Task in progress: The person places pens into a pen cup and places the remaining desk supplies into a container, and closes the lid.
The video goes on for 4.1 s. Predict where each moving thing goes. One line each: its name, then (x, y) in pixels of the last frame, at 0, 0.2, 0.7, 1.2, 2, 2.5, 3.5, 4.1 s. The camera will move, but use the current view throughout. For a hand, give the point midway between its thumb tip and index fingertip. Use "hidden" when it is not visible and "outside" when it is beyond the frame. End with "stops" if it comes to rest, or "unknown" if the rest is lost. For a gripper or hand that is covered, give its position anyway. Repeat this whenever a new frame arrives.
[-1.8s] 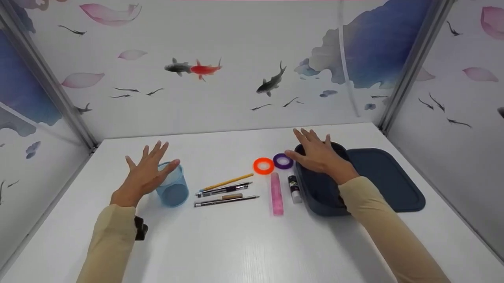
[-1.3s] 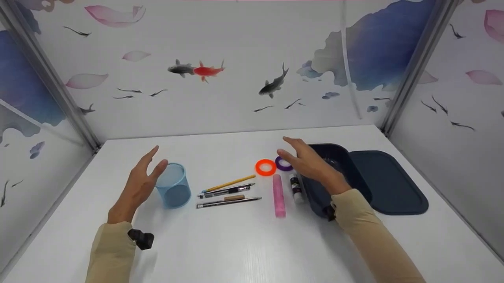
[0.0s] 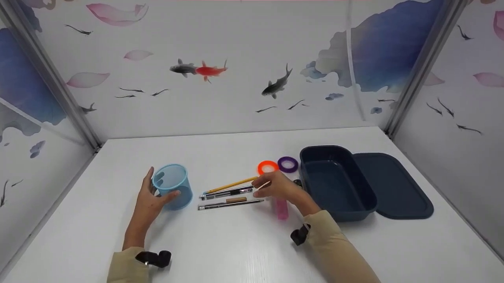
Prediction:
black pencil: (231, 204) (231, 204) (231, 204) (231, 205) (230, 203) (227, 197) (219, 188) (202, 164)
right hand: (258, 191) (257, 194) (255, 199) (255, 201) (255, 196) (250, 185) (236, 165) (215, 139)

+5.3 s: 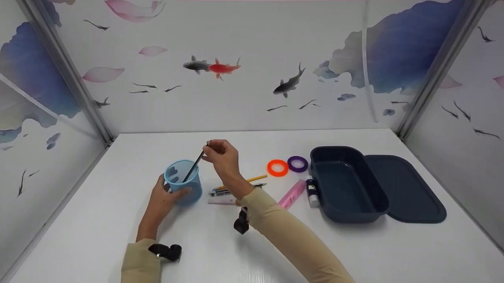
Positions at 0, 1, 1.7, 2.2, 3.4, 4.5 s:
right hand: (209, 147) (215, 156) (235, 167) (243, 180) (251, 201) (250, 200)

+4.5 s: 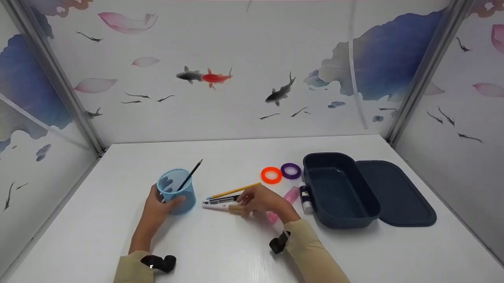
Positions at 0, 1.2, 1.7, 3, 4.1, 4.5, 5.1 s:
white marker with brown cap: (226, 207) (228, 183) (218, 170) (189, 177) (168, 185) stops
right hand: (244, 208) (242, 166) (235, 151) (204, 160) (214, 169) (229, 178) (247, 191)

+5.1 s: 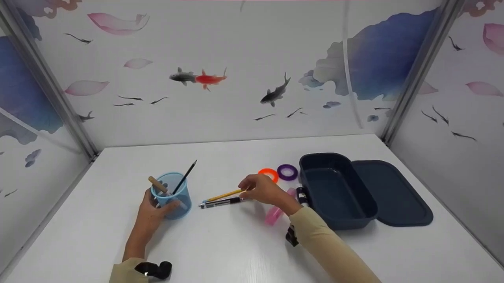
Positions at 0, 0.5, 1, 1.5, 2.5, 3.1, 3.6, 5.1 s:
black and clear gel pen: (226, 202) (226, 201) (227, 205) (228, 202) (224, 190) (207, 177) (194, 168) (181, 186)
right hand: (244, 193) (249, 199) (249, 202) (250, 200) (237, 169) (223, 156) (211, 149) (195, 173)

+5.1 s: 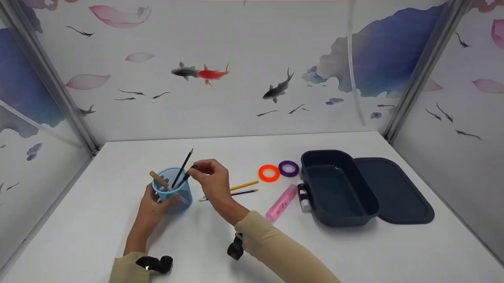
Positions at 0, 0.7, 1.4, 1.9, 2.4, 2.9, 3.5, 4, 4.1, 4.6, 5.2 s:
dark blue pencil: (231, 194) (231, 194) (231, 194) (231, 194) (231, 194) (229, 195) (228, 196) (226, 193) (226, 192) (225, 185) (221, 187)
right hand: (197, 168) (200, 171) (234, 177) (249, 184) (253, 188) (253, 194) (252, 195) (249, 188) (249, 188) (241, 176) (231, 161)

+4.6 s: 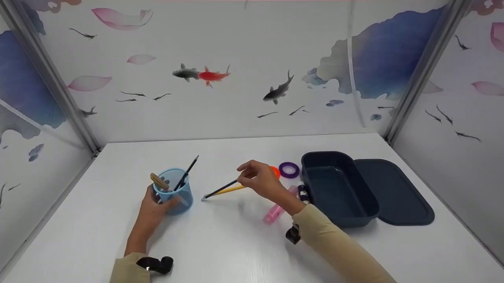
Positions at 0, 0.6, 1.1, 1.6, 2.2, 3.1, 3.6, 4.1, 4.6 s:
dark blue pencil: (226, 186) (221, 188) (208, 169) (198, 167) (192, 173) (186, 179) stops
right hand: (242, 177) (232, 162) (228, 148) (220, 149) (211, 157) (200, 168) (210, 170) (231, 174) (244, 177)

